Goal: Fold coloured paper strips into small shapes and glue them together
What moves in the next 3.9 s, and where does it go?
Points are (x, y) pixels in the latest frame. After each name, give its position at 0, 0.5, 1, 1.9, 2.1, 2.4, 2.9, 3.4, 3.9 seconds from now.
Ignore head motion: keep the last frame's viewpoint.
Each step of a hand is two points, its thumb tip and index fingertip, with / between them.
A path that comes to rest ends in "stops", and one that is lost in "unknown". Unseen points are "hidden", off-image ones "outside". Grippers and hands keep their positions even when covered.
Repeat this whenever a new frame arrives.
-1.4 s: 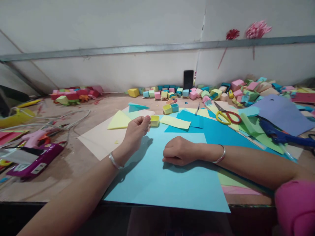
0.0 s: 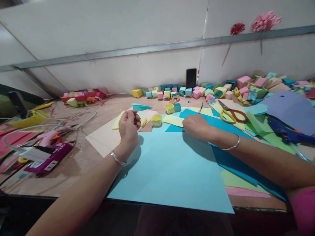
yellow paper strip: (175, 121) (170, 131) (164, 145) (170, 136) (172, 133) (174, 131) (174, 132) (173, 137) (173, 139)
left hand: (133, 109)/(136, 113) (131, 108)/(132, 110) (168, 135)/(166, 135) (165, 139)/(162, 140) (162, 138)/(159, 140) (168, 134)/(166, 133) (164, 135)/(164, 137) (165, 138)/(165, 141) (166, 141)/(166, 145)
right hand: (189, 127)/(189, 130) (187, 110)/(185, 114) (183, 142)/(186, 144) (183, 135)/(185, 137) (184, 133)/(186, 134) (184, 130)/(187, 132) (185, 131)/(184, 128) (188, 131)/(184, 133) (187, 135)/(184, 137)

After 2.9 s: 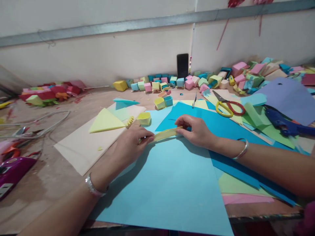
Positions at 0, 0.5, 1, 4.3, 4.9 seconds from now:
yellow paper strip: (164, 135) (163, 141) (164, 144) (158, 147) (163, 144)
left hand: (153, 137)/(154, 139) (154, 141)/(155, 143) (156, 145)/(156, 148) (120, 154)/(132, 163) (161, 163)/(163, 158)
right hand: (178, 130)/(177, 128) (181, 131)/(177, 133) (180, 135)/(177, 138) (182, 141)/(177, 149) (182, 141)/(176, 148)

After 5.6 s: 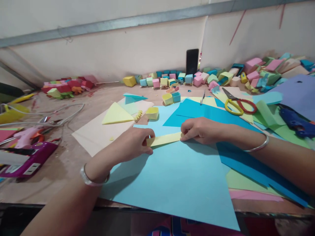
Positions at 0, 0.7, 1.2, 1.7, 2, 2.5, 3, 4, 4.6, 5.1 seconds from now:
yellow paper strip: (166, 139) (165, 139) (166, 135) (167, 127) (168, 128) (168, 134) (171, 142) (176, 146) stops
left hand: (152, 151)/(153, 142) (155, 150)/(152, 143) (160, 141)/(155, 140) (162, 133)/(160, 136) (160, 124)/(162, 133) (161, 129)/(164, 133) (162, 141)/(162, 143) (164, 144)/(166, 151) stops
right hand: (188, 136)/(182, 143) (189, 136)/(181, 143) (188, 136)/(182, 143) (184, 127)/(179, 123) (185, 125)/(181, 125) (181, 134)/(179, 129) (183, 142)/(181, 141) (187, 140)/(186, 145) (190, 141)/(191, 146) (190, 141)/(192, 143)

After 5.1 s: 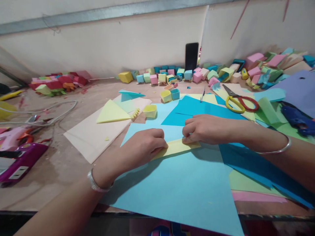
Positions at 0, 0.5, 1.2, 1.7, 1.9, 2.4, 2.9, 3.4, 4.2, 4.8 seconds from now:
left hand: (163, 145)/(164, 154) (163, 146)/(168, 151) (167, 148)/(173, 149) (166, 147)/(174, 149) (168, 148)/(174, 150) (161, 147)/(166, 151) (157, 151)/(158, 154) unknown
right hand: (190, 141)/(192, 143) (195, 141)/(203, 144) (194, 147)/(197, 151) (195, 148)/(195, 154) (200, 148)/(201, 154) (190, 149)/(192, 154) (191, 149)/(191, 152) (190, 150)/(191, 154) (189, 149)/(191, 153) (188, 145)/(188, 150)

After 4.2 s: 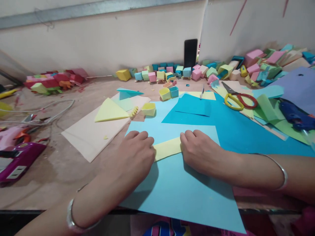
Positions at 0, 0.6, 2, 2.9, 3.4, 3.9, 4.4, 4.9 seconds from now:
yellow paper strip: (169, 148) (171, 150) (170, 100) (170, 143) stops
left hand: (144, 152)/(146, 161) (161, 146)/(162, 145) (134, 103)/(137, 105) (163, 141)/(162, 147) (156, 139)/(156, 143) (150, 142)/(153, 148) (153, 143)/(151, 151) (153, 144)/(151, 153)
right hand: (188, 147)/(190, 150) (187, 143)/(187, 148) (182, 113)/(183, 118) (179, 135)/(177, 138) (181, 134)/(180, 138) (181, 134)/(185, 139) (178, 139)/(185, 145) (184, 140)/(188, 144)

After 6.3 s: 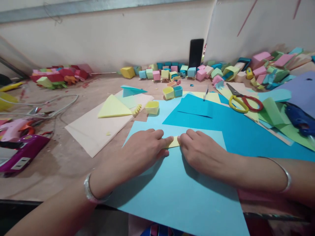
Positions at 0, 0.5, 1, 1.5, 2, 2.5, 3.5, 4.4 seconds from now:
yellow paper strip: (175, 142) (168, 143) (169, 142) (170, 127) (167, 132) (163, 131) (172, 129) (173, 139)
left hand: (165, 152)/(166, 146) (155, 152)/(140, 157) (162, 148)/(156, 143) (166, 125)/(165, 124) (175, 129)/(179, 136) (170, 132)/(169, 141) (159, 135)/(160, 141) (171, 142)/(167, 147)
right hand: (187, 145)/(186, 147) (187, 146)/(187, 149) (184, 145)/(186, 150) (176, 137)/(185, 146) (176, 153)/(182, 165) (179, 134)/(177, 137) (180, 126)/(179, 129) (179, 133)/(181, 139)

